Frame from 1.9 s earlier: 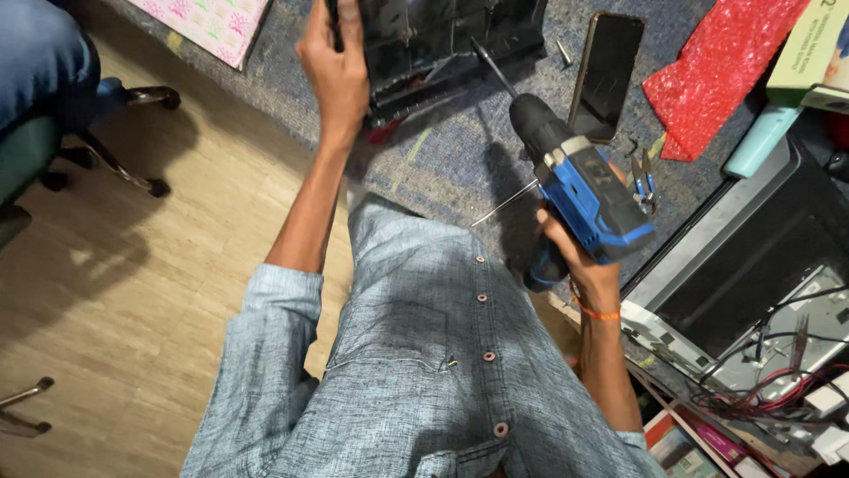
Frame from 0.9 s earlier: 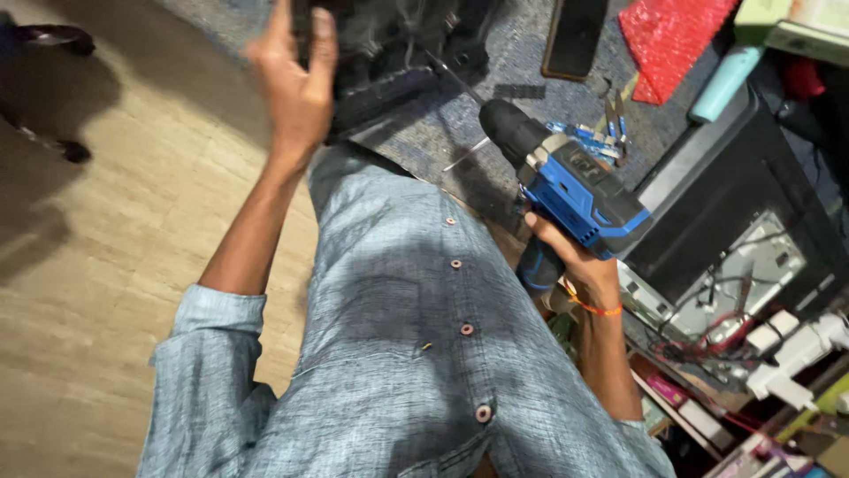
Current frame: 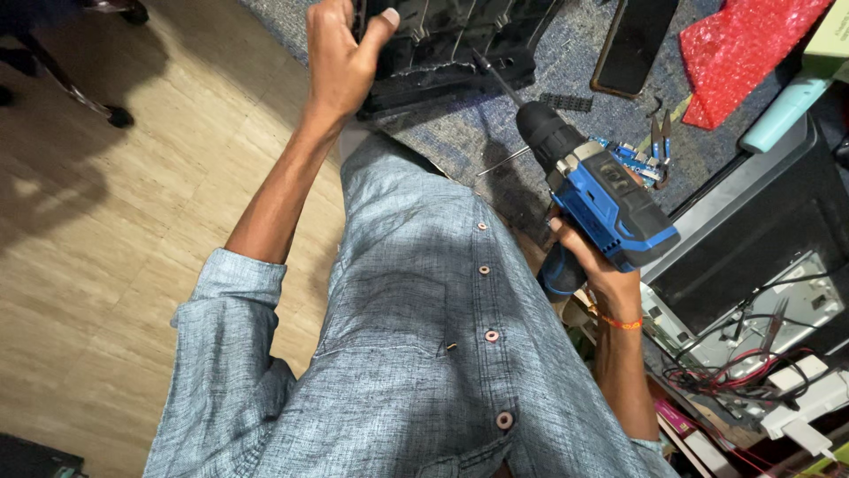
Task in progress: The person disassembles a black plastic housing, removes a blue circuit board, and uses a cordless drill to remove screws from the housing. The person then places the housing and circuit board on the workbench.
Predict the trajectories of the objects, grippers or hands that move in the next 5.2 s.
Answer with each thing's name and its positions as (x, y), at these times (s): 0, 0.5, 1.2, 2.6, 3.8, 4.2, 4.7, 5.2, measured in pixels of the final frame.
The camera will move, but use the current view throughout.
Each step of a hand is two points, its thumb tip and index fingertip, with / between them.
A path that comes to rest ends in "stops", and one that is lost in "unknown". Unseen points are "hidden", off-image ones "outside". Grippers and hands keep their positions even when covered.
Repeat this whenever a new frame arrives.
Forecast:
blue and black cordless drill: (596, 190) (592, 187) (590, 186) (585, 179) (587, 174) (588, 172) (589, 170) (576, 157)
left hand: (392, 8)/(352, 34) (380, 3)/(367, 16) outside/(374, 15) outside/(368, 1) outside outside outside outside
right hand: (554, 228)/(578, 193) (550, 223)/(597, 170) (550, 218)/(574, 185) (545, 213)/(585, 168) (544, 203)/(580, 166) (543, 202)/(589, 154) (542, 200)/(590, 154) (533, 183)/(585, 129)

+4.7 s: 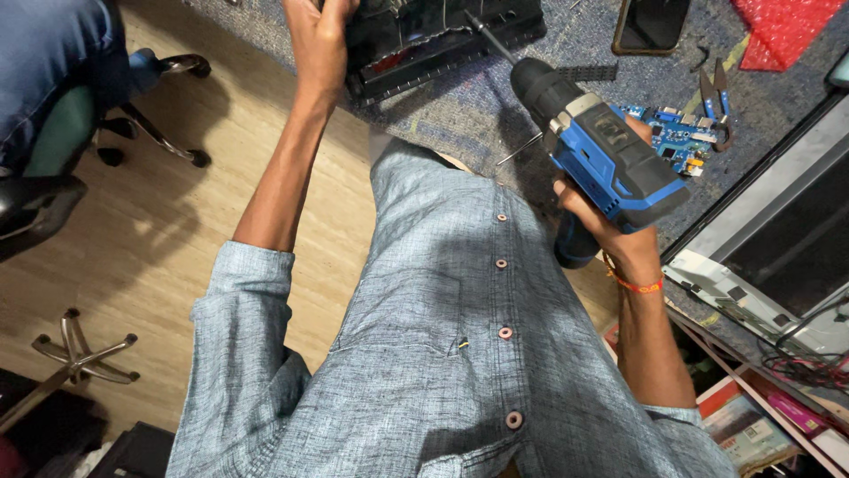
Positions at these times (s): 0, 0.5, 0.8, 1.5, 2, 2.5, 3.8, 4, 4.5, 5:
blue and black cordless drill: (602, 149) (585, 137) (588, 126) (617, 122) (616, 130) (622, 124) (611, 104) (613, 107) (595, 83) (600, 84)
black plastic housing: (446, 27) (442, 25) (444, 11) outside outside outside outside outside outside outside
left hand: outside/(333, 4) outside/(339, 13) outside outside outside outside outside outside outside outside
right hand: (555, 187)/(601, 132) (542, 172)/(589, 106) (543, 166)/(592, 101) (569, 164)/(585, 138) (573, 175)/(616, 136) (565, 176)/(622, 101) (569, 154)/(589, 134) (564, 149)/(585, 119) (551, 142)/(569, 113) (547, 139)/(576, 53)

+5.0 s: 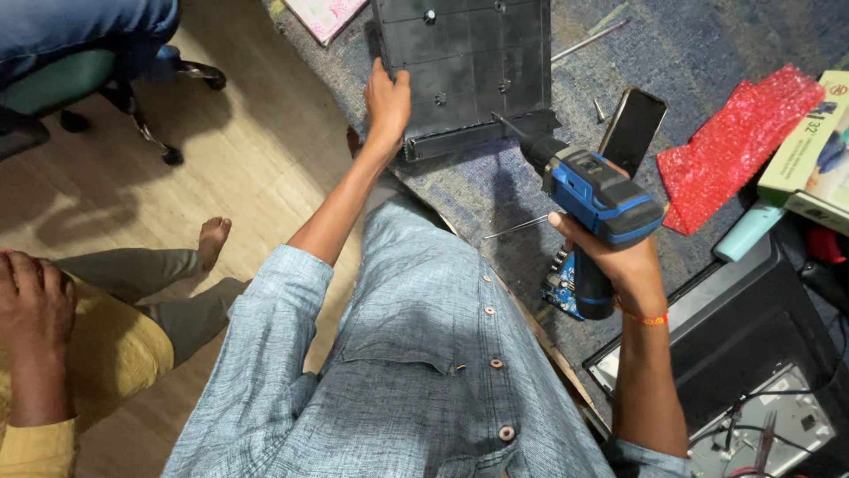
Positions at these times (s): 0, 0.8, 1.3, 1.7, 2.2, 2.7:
blue and black cordless drill: (592, 195) (664, 113) (631, 105) (623, 109) (623, 109) hidden
black plastic housing: (467, 64) (498, 54) (511, 94) (494, 132) (486, 143) (486, 143)
left hand: (402, 70)/(377, 56) (407, 75)/(411, 58) (429, 113)/(437, 100) (437, 123)/(420, 127) (365, 188)/(356, 182) (229, 413)/(232, 412)
right hand: (553, 219)/(583, 169) (659, 134)/(708, 72) (630, 148)/(657, 88) (579, 208)/(603, 183) (432, 258)/(432, 237) (219, 463)/(192, 466)

